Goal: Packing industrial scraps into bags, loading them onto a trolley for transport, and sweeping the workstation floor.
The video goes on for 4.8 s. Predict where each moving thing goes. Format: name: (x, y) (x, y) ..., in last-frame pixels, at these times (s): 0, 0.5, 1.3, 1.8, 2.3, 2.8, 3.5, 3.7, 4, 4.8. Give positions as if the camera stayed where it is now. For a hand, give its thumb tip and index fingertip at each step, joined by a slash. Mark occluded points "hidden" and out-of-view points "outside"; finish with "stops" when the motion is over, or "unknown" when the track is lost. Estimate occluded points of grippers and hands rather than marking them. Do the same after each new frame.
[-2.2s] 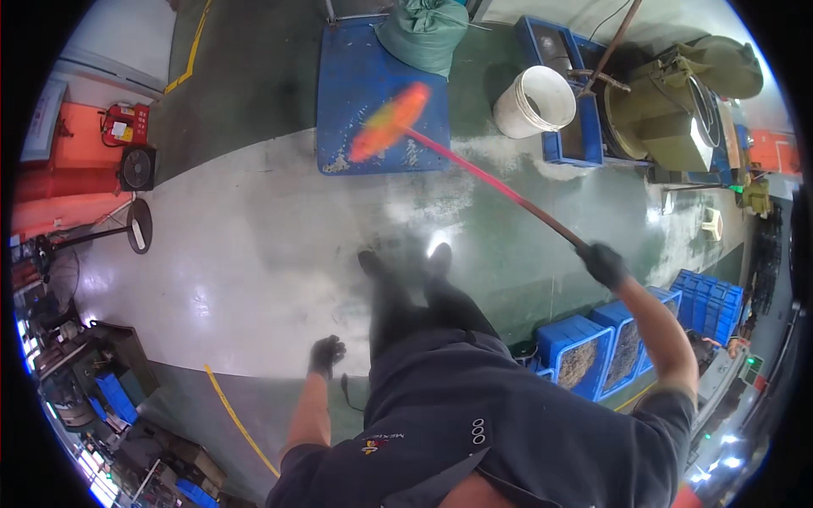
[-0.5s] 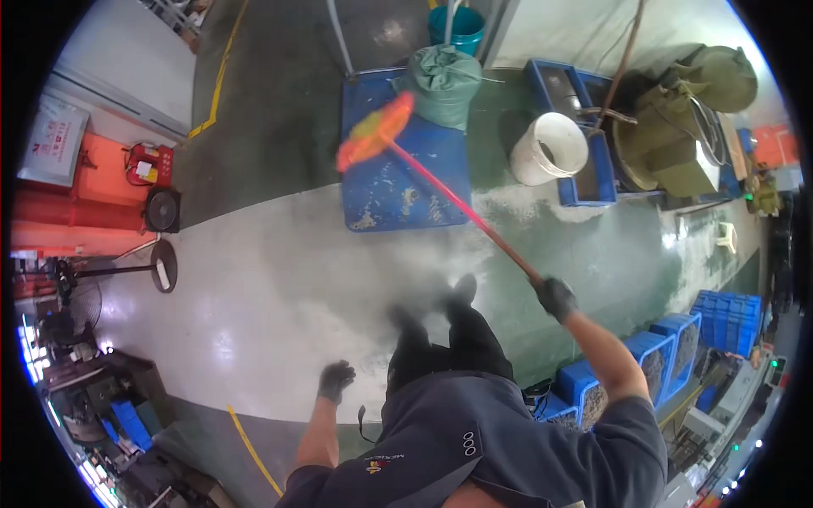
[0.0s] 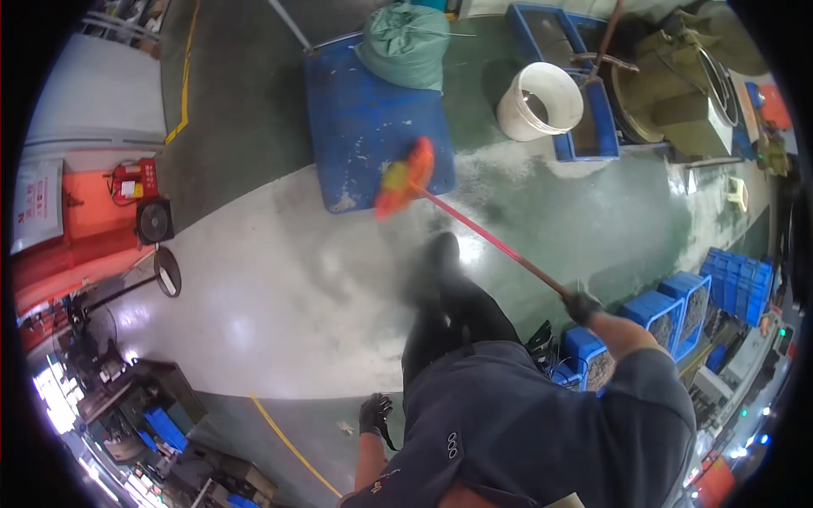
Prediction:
orange broom with red handle: (460, 217) (529, 209) (603, 197) (622, 266) (549, 323) (663, 260) (583, 238) (635, 259) (522, 274) (545, 323)
left hand: (375, 395)/(380, 395) (378, 338)/(381, 335) (508, 363)/(508, 362) (528, 388)/(528, 387) (547, 422)/(548, 416) (574, 405)/(576, 402) (541, 405)/(541, 401) (548, 392)/(546, 388) (553, 401)/(553, 397) (639, 374)/(639, 368)
right hand: (561, 297)/(568, 304) (579, 286)/(583, 296) (630, 258)/(631, 271) (671, 320)/(673, 326) (594, 308)/(596, 305) (713, 275)/(721, 274) (651, 269)/(662, 275) (696, 286)/(705, 290) (614, 267)/(623, 268) (628, 269)/(627, 264)

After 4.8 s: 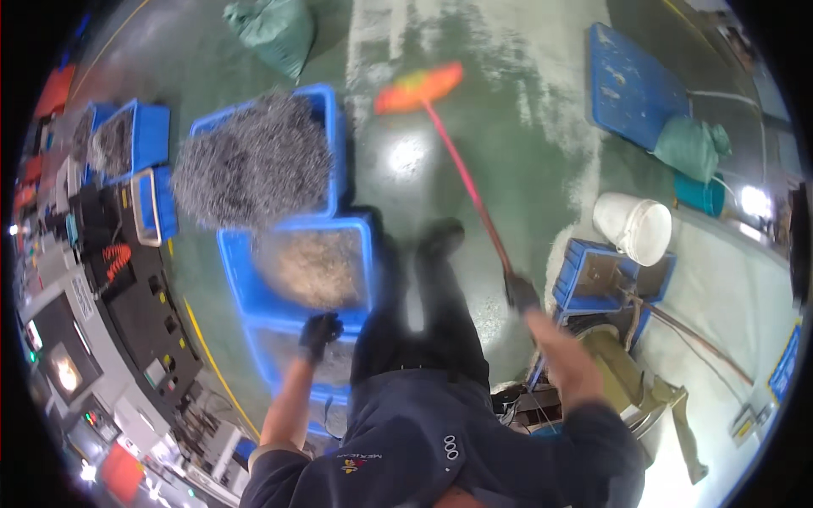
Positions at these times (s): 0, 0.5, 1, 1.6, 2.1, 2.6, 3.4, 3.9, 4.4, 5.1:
orange broom with red handle: (455, 155) (467, 257) (506, 290) (516, 359) (482, 322) (483, 372) (538, 362) (524, 405) (524, 410) (486, 404)
left hand: (333, 314)/(338, 315) (325, 333)/(332, 332) (331, 316)/(337, 317) (356, 294)/(357, 295) (359, 285)/(358, 285) (359, 362)/(355, 356) (429, 342)/(423, 338) (471, 328)/(464, 323) (475, 358)/(466, 353) (520, 397)/(516, 391)
right hand: (511, 287)/(512, 288) (514, 357)/(520, 362) (529, 405)/(533, 395) (507, 434)/(501, 446) (473, 402)/(469, 404) (476, 422)/(473, 424) (516, 404)/(507, 407) (485, 456)/(472, 462) (491, 447)/(480, 451) (425, 428)/(413, 428)

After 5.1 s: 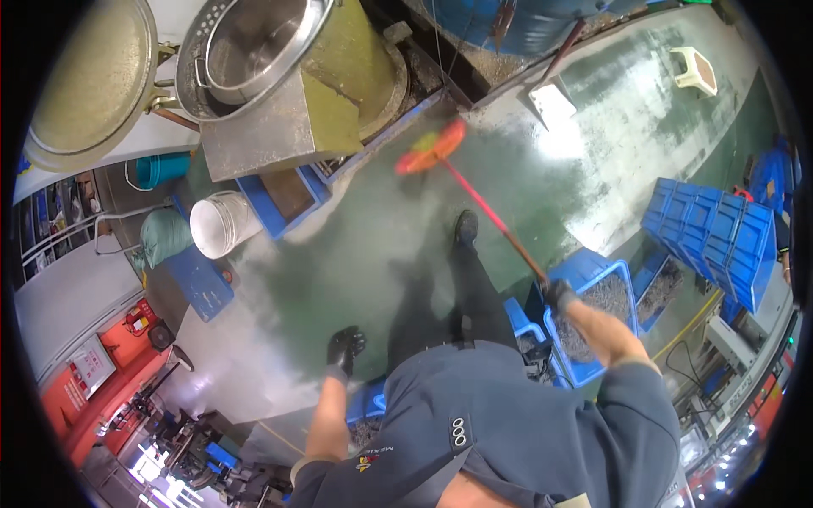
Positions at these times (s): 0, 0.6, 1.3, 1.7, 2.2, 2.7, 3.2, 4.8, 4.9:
orange broom with red handle: (473, 193) (457, 234) (503, 209) (482, 244) (531, 189) (435, 222) (541, 200) (522, 206) (521, 185)
left hand: (350, 335)/(355, 332) (338, 354)/(342, 350) (359, 354)/(365, 349) (363, 343)/(369, 340) (358, 337)/(362, 334) (341, 319)/(343, 319) (426, 364)/(431, 363) (619, 325)/(619, 316) (617, 324)/(618, 316)
right hand: (537, 279)/(544, 292) (531, 325)/(537, 331) (596, 246)/(609, 247) (560, 243)/(571, 239) (620, 203)/(634, 203) (529, 251)/(549, 258) (642, 230)/(655, 234) (540, 113)/(539, 102) (549, 92)/(547, 78)

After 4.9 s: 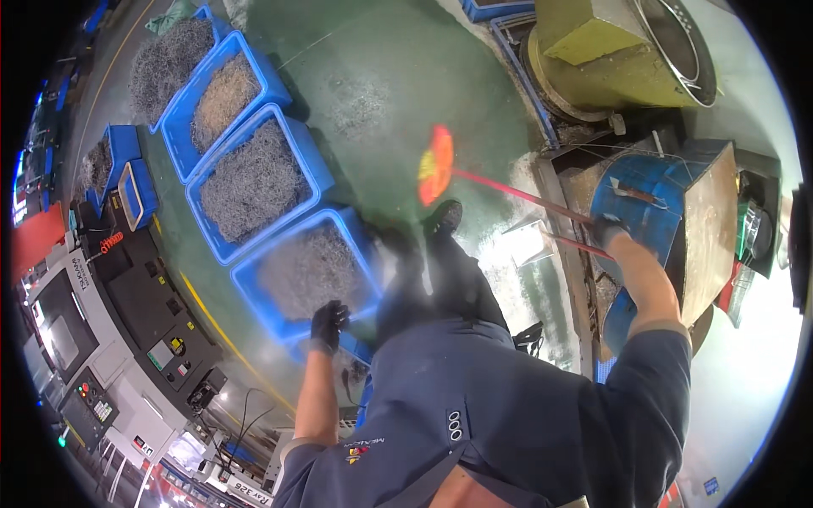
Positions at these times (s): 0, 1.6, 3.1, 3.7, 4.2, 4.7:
orange broom with red handle: (498, 187) (579, 272) hidden hidden hidden hidden
left hand: (332, 303)/(340, 304) (331, 157)/(333, 160) (303, 34)/(304, 38) (268, 15)/(272, 14) (218, 12)/(220, 13) outside
right hand: (590, 225)/(596, 229) (631, 338)/(635, 344) (542, 41)/(539, 49) outside outside outside

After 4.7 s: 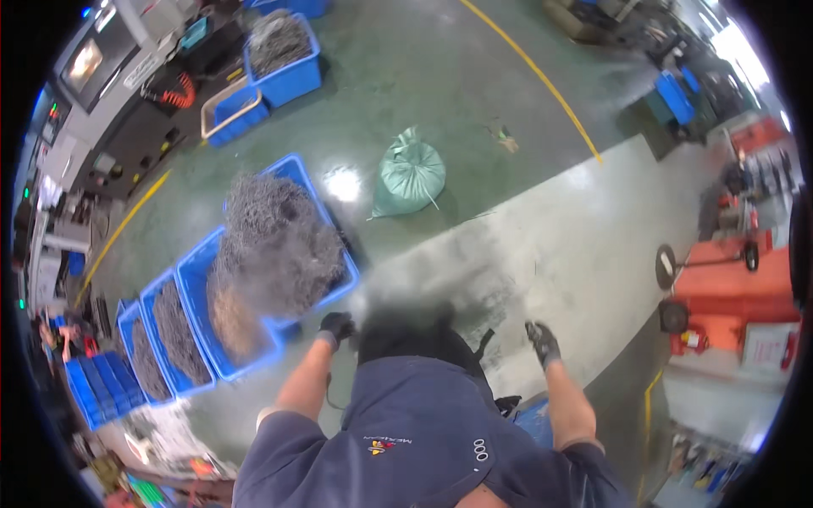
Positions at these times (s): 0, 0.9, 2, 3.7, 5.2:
tied green woven sack: (410, 175) (397, 184) (408, 177) (546, 457) (530, 456)
left hand: (349, 314)/(351, 318) (464, 345)/(462, 343) (583, 250)/(582, 246) (615, 269)/(609, 270) (537, 445)/(531, 443)
right hand: (543, 327)/(535, 322) (407, 161)/(408, 150) (402, 156)/(407, 161) (545, 471)/(544, 469) (538, 455)/(535, 460)

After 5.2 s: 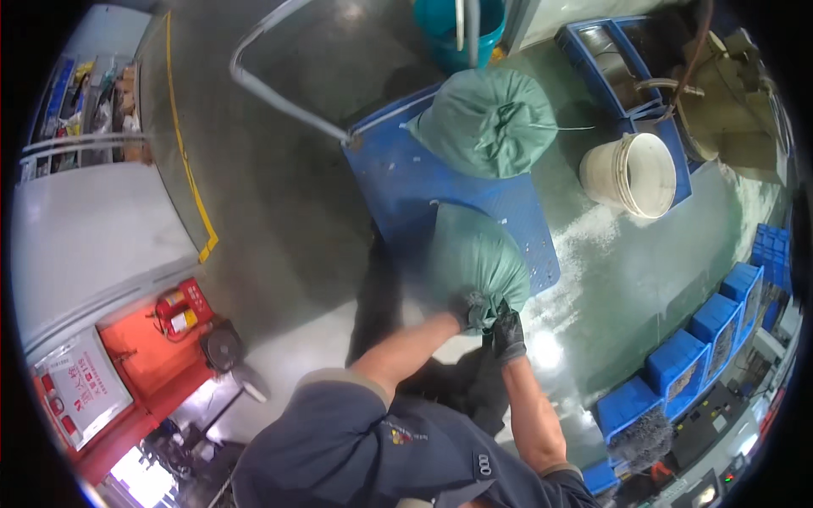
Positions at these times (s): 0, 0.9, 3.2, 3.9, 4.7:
tied green woven sack: (478, 264) (419, 238) (383, 180) (383, 180) (350, 185)
left hand: (488, 317)/(488, 305) (434, 281)/(425, 255) (274, 17)/(269, 12) (264, 65)/(263, 64) (313, 117)/(316, 120)
right hand: (496, 317)/(496, 298) (439, 292)/(443, 264) (420, 457)/(420, 455) (425, 427)/(422, 422) (328, 194)/(345, 184)

